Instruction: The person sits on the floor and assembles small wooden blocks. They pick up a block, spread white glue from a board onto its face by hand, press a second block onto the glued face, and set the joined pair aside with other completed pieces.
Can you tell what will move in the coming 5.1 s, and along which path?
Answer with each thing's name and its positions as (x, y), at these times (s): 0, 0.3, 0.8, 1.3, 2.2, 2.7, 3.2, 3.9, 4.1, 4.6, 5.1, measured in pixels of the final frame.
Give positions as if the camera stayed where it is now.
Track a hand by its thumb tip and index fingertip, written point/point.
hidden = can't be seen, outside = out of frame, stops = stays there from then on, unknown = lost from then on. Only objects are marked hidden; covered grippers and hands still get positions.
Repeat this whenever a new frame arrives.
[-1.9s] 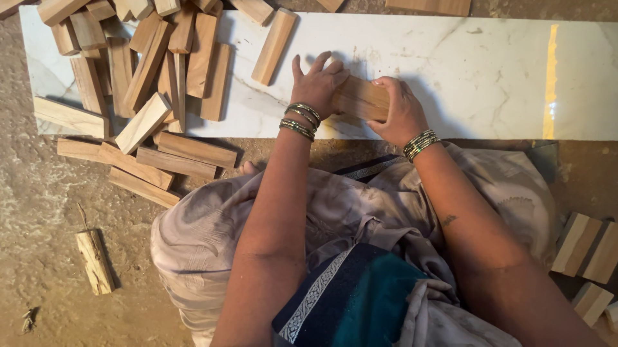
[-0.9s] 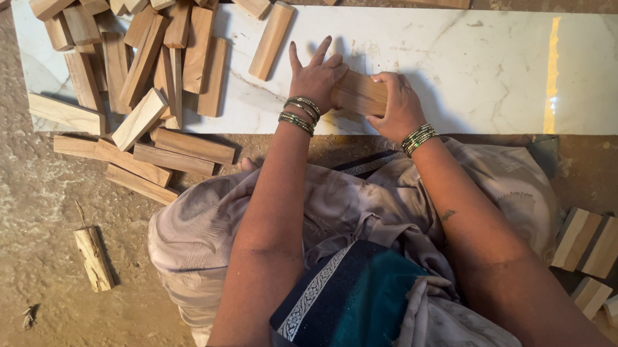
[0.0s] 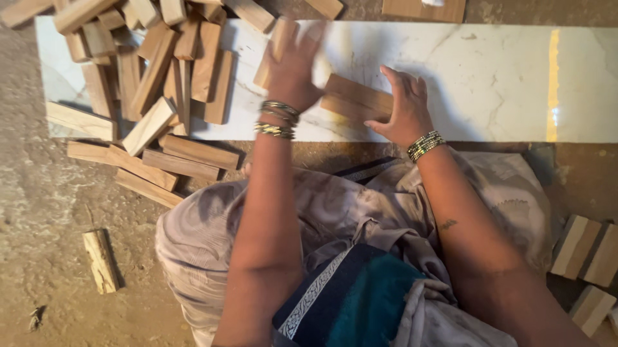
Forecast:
joined pair of wooden blocks: (357, 100) (352, 98) (389, 75) outside outside stops
pale wooden block: (271, 56) (271, 56) (271, 56) (271, 56) (271, 56) (271, 56) (293, 60) (243, 88) stops
orange-brown grained wooden block: (205, 62) (205, 62) (205, 62) (205, 62) (205, 62) (205, 62) (209, 51) (216, 36) (213, 36) (297, 59) (375, 80)
plain brown wooden block: (219, 87) (219, 87) (219, 87) (219, 87) (219, 87) (219, 87) (219, 87) (250, 92) (259, 93) (281, 97) (357, 103)
left hand: (338, 80)/(326, 19) (282, 103)/(257, 58) (291, 90)/(274, 51) (295, 93)/(288, 51) (294, 86)/(285, 46) (118, 18)/(108, 3) (83, 7)/(92, 2) (6, 37)/(14, 32) (19, 35)/(30, 29) (174, 9)/(173, 0) (346, 128)/(349, 74)
right hand: (369, 125)/(384, 68) (358, 126)/(359, 74) (387, 101)/(412, 56) (592, 77)/outside unknown

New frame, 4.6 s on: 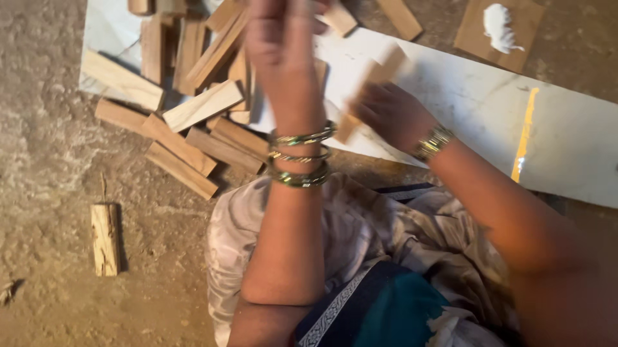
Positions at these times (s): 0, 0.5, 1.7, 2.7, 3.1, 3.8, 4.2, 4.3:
orange-brown grained wooden block: (380, 79) (435, 113) (427, 128) stops
plain brown wooden block: (355, 111) (408, 130) (421, 122) (423, 121) stops
left hand: (313, 8)/outside (380, 149)/(397, 99) (381, 171)/(407, 91) stops
right hand: (368, 123)/(355, 112) (418, 149)/(398, 138) (424, 129)/(437, 103) (423, 127)/(437, 101) (424, 127)/(438, 101) (424, 126)/(438, 99) stops

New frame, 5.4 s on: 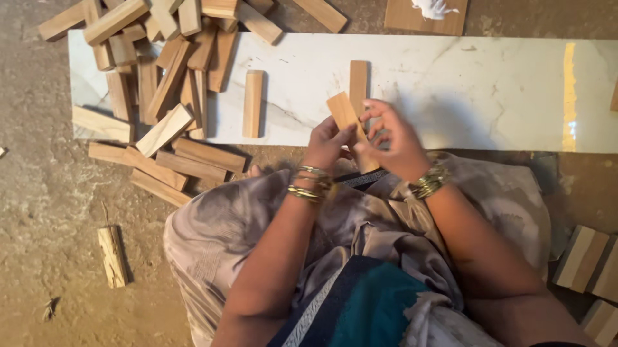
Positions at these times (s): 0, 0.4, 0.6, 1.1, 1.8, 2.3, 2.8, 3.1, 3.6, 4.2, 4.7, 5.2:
orange-brown grained wooden block: (352, 132) (369, 123) (373, 113) (366, 93) (381, 114) (381, 113) (359, 84) (371, 89) (377, 102) (377, 98) (391, 100) (389, 103)
left hand: (353, 125)/(353, 120) (355, 125)/(366, 109) (367, 107)/(374, 91) (362, 93)/(348, 82) (381, 120)/(388, 109) (368, 98)/(390, 87) (349, 88)/(351, 91) (362, 91)/(359, 92) (371, 98)/(379, 95) (370, 94)/(381, 92) (382, 96)/(397, 91) (379, 98)/(395, 92)
right hand: (369, 135)/(378, 110) (443, 88)/(448, 65) (455, 76)/(452, 56) (406, 89)/(403, 74) (425, 71)/(414, 56) (409, 99)/(409, 66) (405, 90)/(406, 70) (461, 35)/(447, 12) (432, 18)/outside (465, 32)/(459, 5) (424, 107)/(412, 84) (427, 100)/(399, 73)

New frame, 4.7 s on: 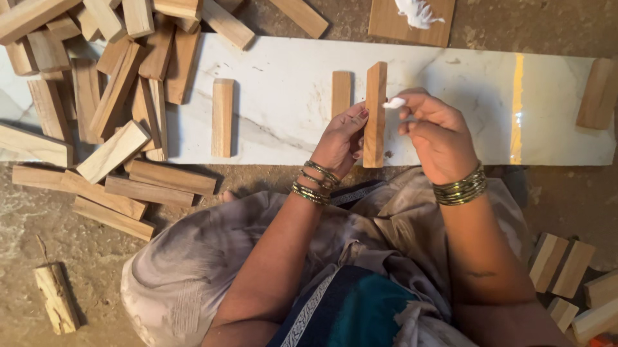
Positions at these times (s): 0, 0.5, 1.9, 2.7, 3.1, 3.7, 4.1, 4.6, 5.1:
orange-brown grained wooden block: (375, 115) (372, 118) (369, 122) (363, 115) (358, 111) (356, 111) (348, 103) (342, 100) (347, 101)
left hand: (366, 111)/(380, 105) (363, 113)/(378, 106) (360, 116)/(376, 109) (353, 112)/(367, 108) (350, 108)/(365, 99) (345, 107)/(358, 100) (340, 102)/(355, 92) (334, 98)/(348, 88) (339, 100)/(354, 88)
right hand: (411, 128)/(399, 102) (413, 118)/(385, 90) (418, 109)/(385, 81) (403, 118)/(377, 97) (392, 127)/(370, 124) (391, 133)/(367, 133) (383, 137)/(357, 120) (376, 134)/(362, 136) (371, 143)/(365, 141)

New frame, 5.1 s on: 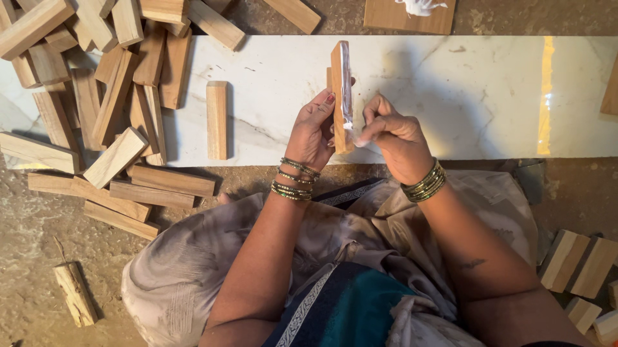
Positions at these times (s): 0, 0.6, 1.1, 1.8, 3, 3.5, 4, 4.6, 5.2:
orange-brown grained wooden block: (342, 97) (338, 95) (337, 96) (332, 93) (342, 93) (346, 93) (352, 93) (374, 112) (355, 103)
left hand: (333, 97)/(350, 83) (327, 93)/(343, 83) (327, 95)/(342, 85) (322, 92)/(337, 81) (330, 93)/(344, 80) (334, 91)/(348, 79) (341, 93)/(353, 79) (362, 108)/(375, 91) (344, 100)/(359, 91)
right hand: (368, 140)/(360, 139) (365, 136)/(351, 142) (381, 133)/(348, 128) (379, 132)/(350, 129) (456, 8)/outside (460, 18)/outside (488, 28)/outside (430, 88)/(391, 66) (402, 123)/(378, 122)

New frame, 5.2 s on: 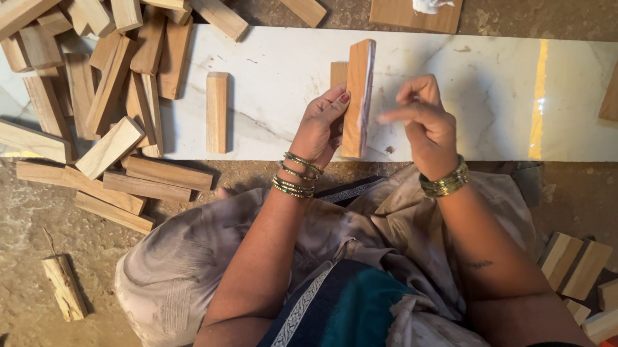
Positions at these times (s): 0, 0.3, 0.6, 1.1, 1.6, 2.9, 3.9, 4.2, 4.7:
orange-brown grained wooden block: (358, 99) (352, 96) (346, 92) (367, 120) (361, 120) (320, 99) (326, 101) stops
plain brown wooden block: (338, 78) (338, 78) (338, 78) (338, 78) (338, 78) (354, 98) (347, 98) stops
left hand: (347, 95)/(362, 87) (342, 96)/(362, 80) (340, 93)/(359, 77) (359, 116)/(382, 103) (352, 114)/(369, 107) (309, 107)/(302, 74) (324, 151)/(310, 62) stops
right hand: (405, 121)/(382, 119) (386, 132)/(359, 128) (368, 140)/(367, 128) (425, 103)/(398, 68) (443, 87)/(408, 63) (341, 112)/(359, 71) (350, 104)/(361, 61) stops

